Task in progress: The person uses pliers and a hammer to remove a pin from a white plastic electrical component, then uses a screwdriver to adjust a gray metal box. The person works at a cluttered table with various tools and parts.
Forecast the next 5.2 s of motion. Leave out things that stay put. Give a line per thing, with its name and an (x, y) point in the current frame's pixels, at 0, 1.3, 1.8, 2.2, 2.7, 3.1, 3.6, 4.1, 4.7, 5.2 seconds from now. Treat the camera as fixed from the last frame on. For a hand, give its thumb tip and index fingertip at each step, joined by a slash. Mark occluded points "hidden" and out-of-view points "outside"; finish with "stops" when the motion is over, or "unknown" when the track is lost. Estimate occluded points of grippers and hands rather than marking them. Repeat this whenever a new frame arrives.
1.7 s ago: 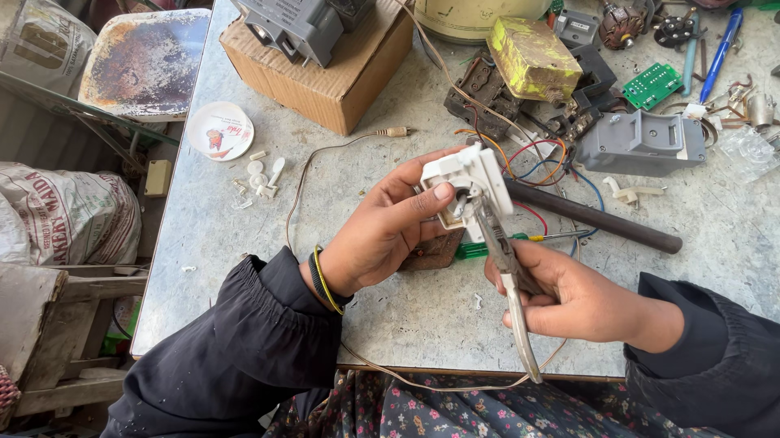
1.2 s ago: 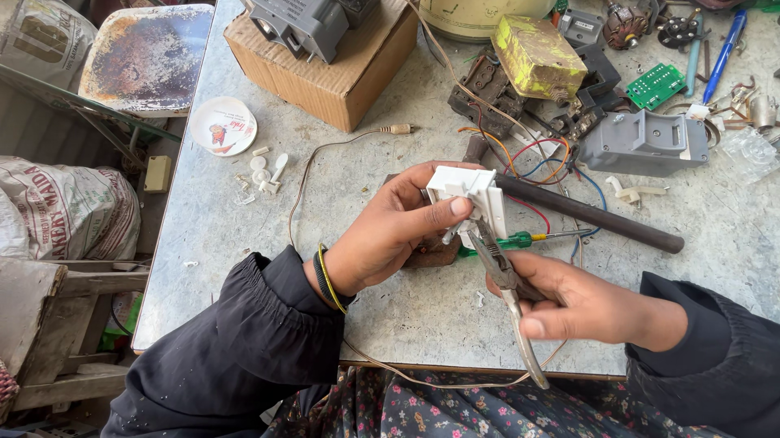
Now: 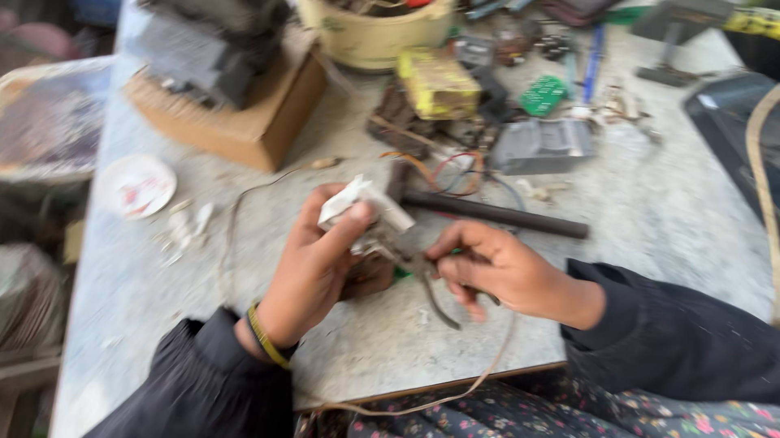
white plastic electrical component: (363, 209) (389, 246) (384, 243) (387, 247) (358, 224) (340, 190) (351, 192) (351, 196) (361, 198) (362, 205)
metal needle-nose pliers: (418, 265) (439, 268) (432, 232) (428, 251) (419, 224) (431, 217) (433, 226) (441, 228) (431, 238) (437, 251)
left hand: (355, 213)/(359, 195) (385, 244)/(399, 217) (379, 239)/(390, 210) (392, 249)/(401, 221) (352, 218)/(364, 185) (308, 185)/(338, 170) (329, 193)/(343, 171) (332, 197)/(351, 173) (350, 208)/(353, 173) (358, 215)/(374, 182)
right hand: (448, 270)/(435, 260) (438, 285)/(424, 241) (448, 270)/(453, 238) (443, 275)/(443, 235) (451, 264)/(433, 275) (478, 260)/(468, 283) (466, 282)/(448, 285) (458, 295)/(463, 285) (450, 297)/(452, 277) (460, 308)/(469, 282)

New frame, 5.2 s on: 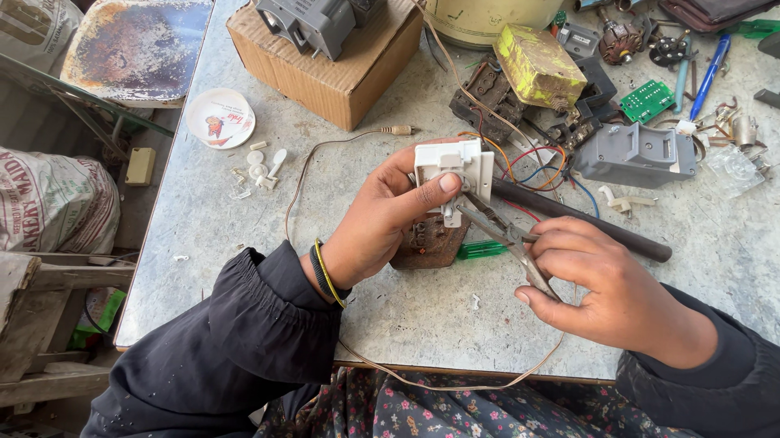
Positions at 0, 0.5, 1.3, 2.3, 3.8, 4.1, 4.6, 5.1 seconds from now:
white plastic electrical component: (453, 173) (454, 171) (457, 188) (456, 189) stops
green-handled screwdriver: (484, 249) (484, 249) (484, 249) (484, 249) (484, 249) (484, 249) (499, 273) (503, 264)
left hand: (451, 181)/(467, 152) (461, 195)/(459, 149) (468, 217)/(453, 164) (451, 189)/(455, 175) (464, 206)/(448, 174) (466, 206)/(451, 175) (467, 212)/(450, 184) (471, 221)/(449, 184)
right hand: (524, 299)/(541, 275) (519, 291)/(538, 276) (516, 270)/(547, 252) (514, 267)/(515, 248) (530, 249)/(536, 229) (510, 258)/(526, 232) (511, 263)/(523, 237) (510, 264)/(528, 240)

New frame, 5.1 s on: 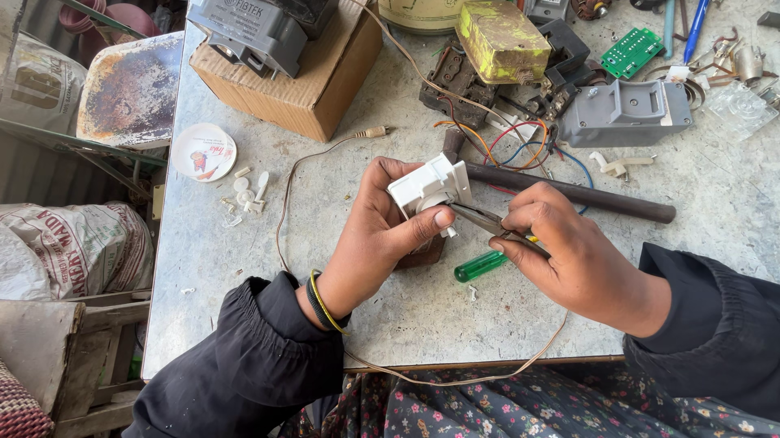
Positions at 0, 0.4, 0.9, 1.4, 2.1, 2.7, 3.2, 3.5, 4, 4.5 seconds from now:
white plastic electrical component: (429, 190) (429, 196) (414, 197) (398, 193) (384, 180) (396, 186) (399, 176) (402, 178) (407, 175) (410, 183)
metal needle-nose pliers: (494, 224) (494, 228) (481, 230) (463, 236) (453, 210) (456, 221) (460, 225) (459, 226) (464, 228) (475, 236)
left hand: (443, 215)/(420, 180) (438, 219)/(429, 171) (468, 254)/(404, 167) (440, 215)/(393, 174) (411, 193)/(377, 156) (356, 174)/(392, 159) (364, 166)/(386, 145) (373, 168)/(390, 148) (379, 171)/(398, 148) (399, 180)/(411, 153)
right hand: (499, 250)/(511, 223) (504, 252)/(514, 229) (488, 254)/(499, 235) (469, 263)/(476, 232) (501, 239)/(467, 209) (500, 252)/(454, 204) (503, 254)/(460, 209) (492, 277)/(463, 213) (487, 289)/(466, 212) (510, 302)/(479, 220)

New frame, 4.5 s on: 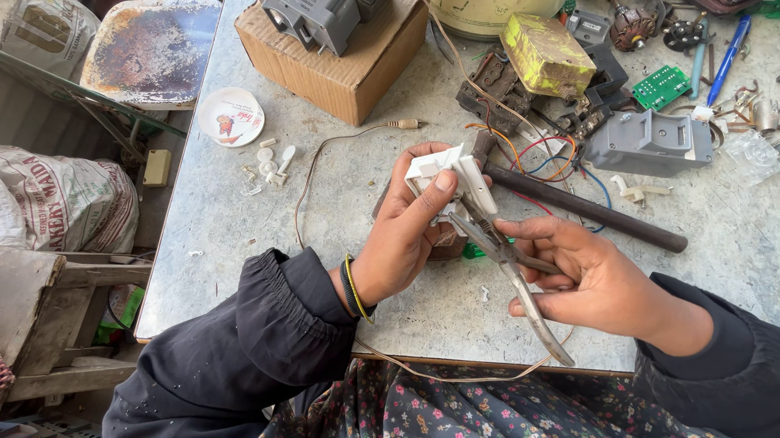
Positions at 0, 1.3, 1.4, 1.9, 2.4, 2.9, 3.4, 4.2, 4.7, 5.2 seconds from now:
metal needle-nose pliers: (495, 245) (516, 228) (516, 225) (524, 226) (519, 228) (525, 235) (512, 224) (516, 239) (502, 227) (497, 222)
left hand: (443, 176)/(452, 154) (481, 226)/(432, 156) (484, 234)/(434, 158) (472, 224)/(432, 153) (484, 236)/(437, 156) (497, 242)/(457, 159) (458, 190)/(456, 150) (470, 202)/(454, 157) (446, 186)/(437, 150) (445, 182)/(441, 154)
right hand: (520, 312)/(501, 230) (532, 277)/(515, 213) (532, 270)/(516, 211) (532, 262)/(514, 208) (526, 269)/(513, 207) (530, 264)/(520, 208) (526, 247)/(508, 203) (511, 263)/(504, 209) (501, 241)/(492, 193) (503, 236)/(497, 193)

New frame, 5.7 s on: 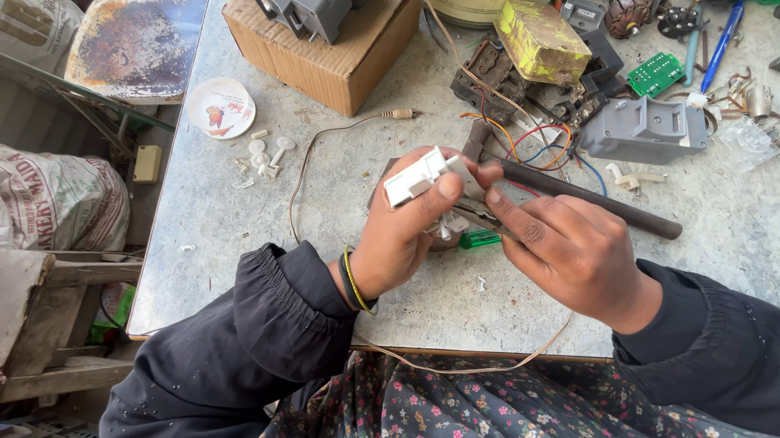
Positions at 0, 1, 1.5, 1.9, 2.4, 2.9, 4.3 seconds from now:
white plastic electrical component: (430, 180) (438, 197) (451, 220) (429, 180) (430, 187) (431, 187) (418, 184)
metal needle-nose pliers: (490, 218) (491, 238) (494, 236) (513, 226) (492, 268) stops
rusty hammer with dark handle: (570, 193) (570, 193) (570, 193) (570, 193) (570, 193) (548, 183) (549, 205)
left hand: (451, 180)/(471, 165) (434, 180)/(467, 137) (438, 164)/(474, 170) (413, 142)/(437, 126) (442, 169)/(442, 134) (446, 177)/(452, 131) (398, 127)/(436, 150)
right hand: (504, 234)/(491, 195) (498, 262)/(482, 211) (486, 260)/(501, 224) (500, 251)/(512, 203) (505, 285)/(495, 257) (546, 204)/(549, 175) (556, 245)/(552, 202)

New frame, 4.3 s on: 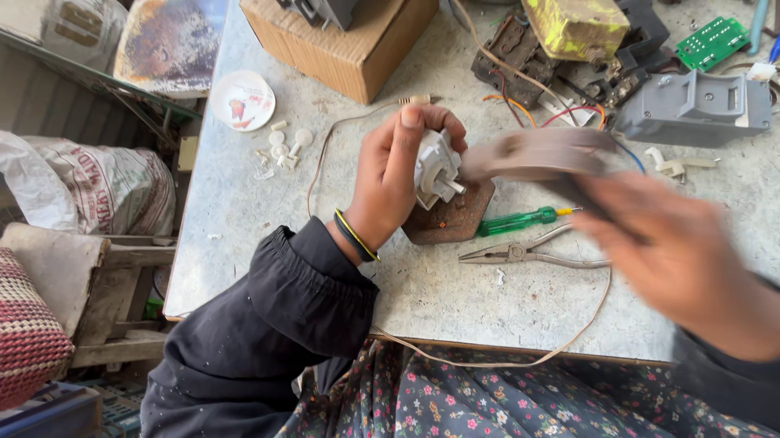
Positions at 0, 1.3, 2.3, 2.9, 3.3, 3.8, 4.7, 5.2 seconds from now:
white plastic electrical component: (435, 169) (432, 167) (437, 178) (447, 174) (459, 181) (460, 170) stops
rusty hammer with dark handle: (579, 189) (530, 206) (589, 163) (572, 180) (572, 176) (745, 169) (575, 173) (734, 206)
left hand: (412, 109)/(454, 133) (404, 110)/(452, 133) (453, 153)/(461, 146) (437, 113)/(454, 134) (451, 232)/(487, 144) (456, 216)/(464, 141) (454, 216)/(471, 138) (449, 215)/(464, 140)
right hand: (588, 231)/(583, 185) (583, 252)/(580, 220) (595, 216)/(597, 147) (587, 238)/(584, 164) (583, 229)/(580, 160) (648, 197)/(654, 184) (588, 214)/(590, 159) (615, 218)/(621, 149)

